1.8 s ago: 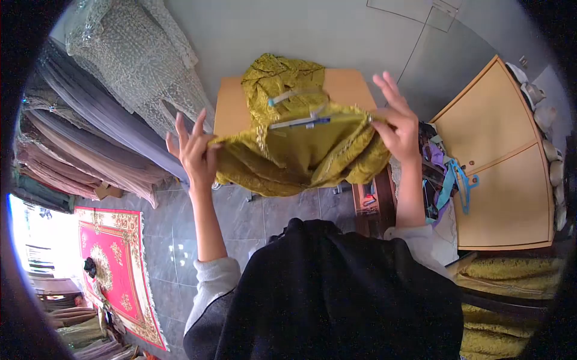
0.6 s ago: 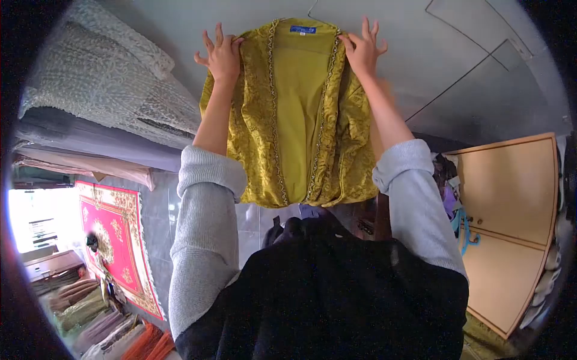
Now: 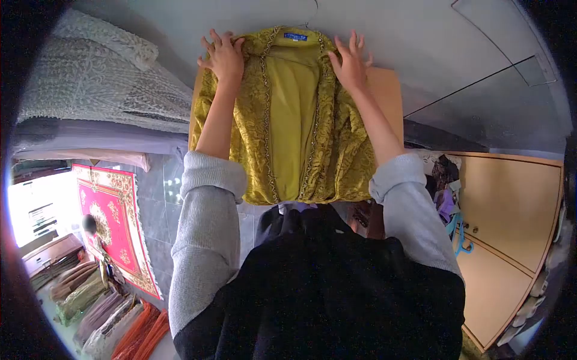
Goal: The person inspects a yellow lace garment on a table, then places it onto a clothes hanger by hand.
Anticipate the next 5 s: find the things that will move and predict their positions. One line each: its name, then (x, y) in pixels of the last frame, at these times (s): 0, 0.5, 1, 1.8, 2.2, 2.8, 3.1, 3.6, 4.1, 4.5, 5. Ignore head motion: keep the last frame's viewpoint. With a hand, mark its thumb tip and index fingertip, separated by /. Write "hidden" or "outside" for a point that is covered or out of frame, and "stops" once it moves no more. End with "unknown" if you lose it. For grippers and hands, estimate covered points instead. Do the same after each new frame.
yellow lace blouse on a wire hanger: (290, 119) (290, 122) (287, 124) (282, 141) (279, 149) (283, 144) (284, 145) (280, 177) (273, 206) (270, 208) (271, 213)
left hand: (239, 40)/(232, 38) (274, 131)/(259, 116) (265, 131)/(255, 127) (286, 111)/(278, 104) (270, 176)/(263, 173) (272, 223)/(269, 217) (273, 225)/(268, 214) (285, 244)/(278, 236) (277, 263)/(272, 256) stops
right hand: (329, 53)/(331, 44) (329, 134)/(320, 121) (328, 133)/(322, 125) (294, 120)/(295, 112) (309, 184)/(310, 178) (289, 205)/(298, 198) (289, 200)/(298, 200) (293, 237)/(292, 233) (277, 268)/(276, 261) stops

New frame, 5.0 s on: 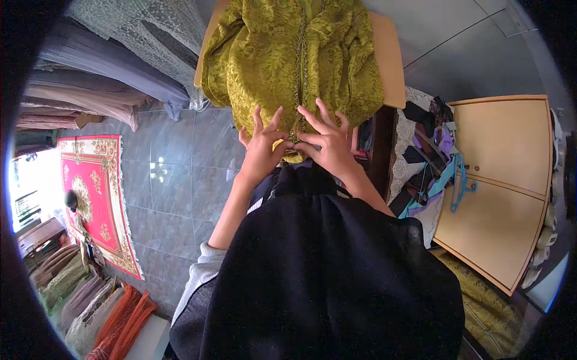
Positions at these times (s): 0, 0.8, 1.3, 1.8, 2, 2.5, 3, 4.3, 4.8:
yellow lace blouse on a wire hanger: (299, 65) (302, 60) (301, 56) (297, 56) (298, 55) (299, 56) (300, 50) (296, 28) (300, 24)
left hand: (288, 145)/(287, 140) (293, 132)/(294, 128) (293, 129)/(292, 124) (298, 136)/(286, 129) (296, 137)/(289, 132) (302, 147)/(293, 145) (304, 117)/(292, 106) (301, 81)/(289, 83) (306, 91)/(296, 90)
right hand: (298, 148)/(299, 137) (298, 138)/(301, 125) (302, 126)/(299, 120) (296, 132)/(298, 126) (297, 129)/(299, 125) (310, 91)/(311, 86) (304, 104)/(305, 98) (302, 68)/(302, 64) (310, 46)/(310, 42)

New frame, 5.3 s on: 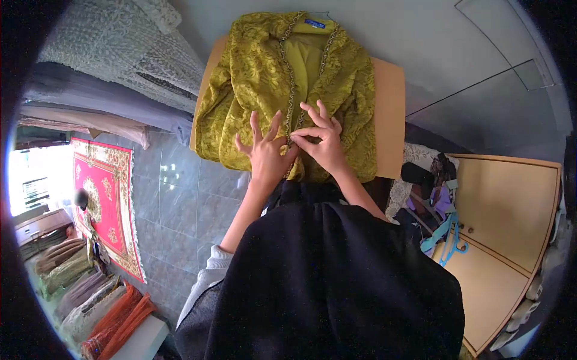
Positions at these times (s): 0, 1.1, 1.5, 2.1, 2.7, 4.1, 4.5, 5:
yellow lace blouse on a wire hanger: (290, 103) (291, 97) (288, 94) (287, 90) (288, 104) (238, 193) (223, 263) (241, 319)
left hand: (296, 148)/(286, 144) (299, 121)/(293, 117) (299, 128)/(290, 127) (289, 125)/(280, 121) (236, 83)/(234, 78) (116, 118)/(116, 117) (117, 219)/(117, 215) (134, 280)/(132, 278)
right hand: (292, 139)/(292, 134) (303, 102)/(305, 97) (311, 74)/(313, 70) (323, 40)/(328, 36) (295, 50)/(309, 49) (345, 136)/(377, 78) (320, 266)/(338, 227) (329, 324)/(349, 318)

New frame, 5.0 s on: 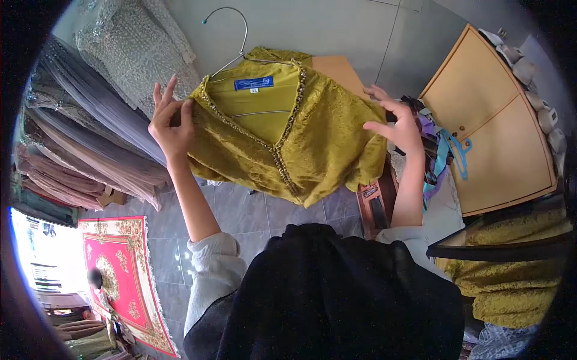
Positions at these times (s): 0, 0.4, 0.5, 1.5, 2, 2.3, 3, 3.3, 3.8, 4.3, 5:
yellow lace blouse on a wire hanger: (284, 144) (303, 156) (305, 160) (310, 160) (307, 148) (291, 97) (280, 65) (280, 79) (280, 91) stops
left hand: (189, 100)/(187, 101) (231, 101)/(226, 102) (234, 109)/(229, 111) (235, 111)/(231, 109) (229, 114)/(225, 114) (211, 27)/(208, 26) outside (233, 21)/(231, 22) (240, 38)/(235, 40) (243, 43)/(237, 43) (306, 102)/(299, 96)
right hand: (366, 127)/(369, 102) (380, 109)/(378, 101) (380, 117)/(383, 115) (376, 115)/(367, 97) (364, 109)/(359, 87) (353, 29)/(354, 18) outside (304, 15)/(309, 16) (299, 37)/(297, 29) (299, 44)/(297, 34) (327, 65)/(324, 58)

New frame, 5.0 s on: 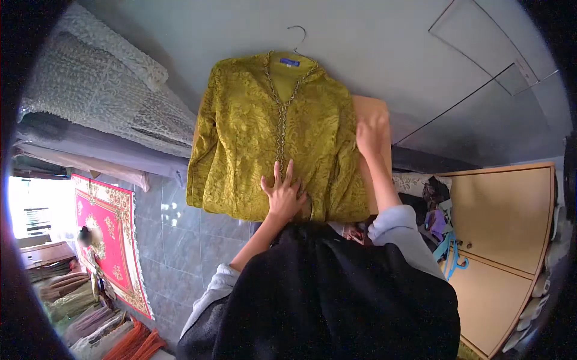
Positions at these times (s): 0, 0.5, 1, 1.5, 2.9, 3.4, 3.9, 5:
left hand: (305, 194)/(299, 180) (301, 186)/(293, 175) (285, 171)/(281, 164) (282, 172)/(281, 167) (215, 187)/(208, 189) (215, 187)/(209, 190) (214, 188)/(209, 189) (330, 205)/(324, 191)
right hand: (356, 128)/(356, 114) (327, 117)/(327, 104) (310, 127)/(302, 119) (325, 118)/(322, 102) (235, 115)/(226, 107) (231, 130)/(221, 126) (252, 104)/(249, 97) (350, 198)/(360, 196)

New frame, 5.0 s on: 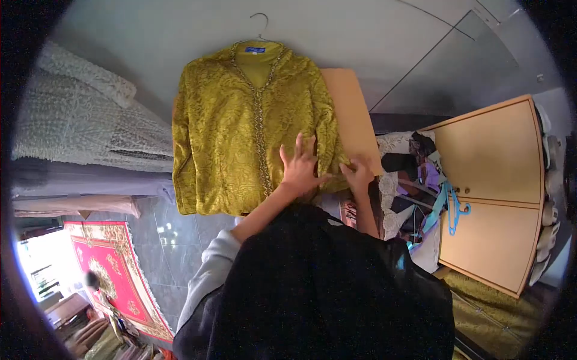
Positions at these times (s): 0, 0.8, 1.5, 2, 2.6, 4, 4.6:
yellow lace blouse on a wire hanger: (258, 135) (259, 133) (254, 132) (246, 136) (243, 135) (252, 130) (243, 136)
left hand: (323, 176)/(313, 164) (274, 93)/(256, 91) (249, 143)/(245, 142) (257, 194)/(218, 178) (239, 203)/(242, 198) (231, 184)/(225, 172) (214, 191)/(209, 192)
right hand: (340, 166)/(349, 163) (322, 93)/(323, 86) (306, 142)/(312, 141) (267, 163)/(265, 153) (268, 139)/(263, 116) (301, 133)/(299, 123) (292, 130)/(297, 108)

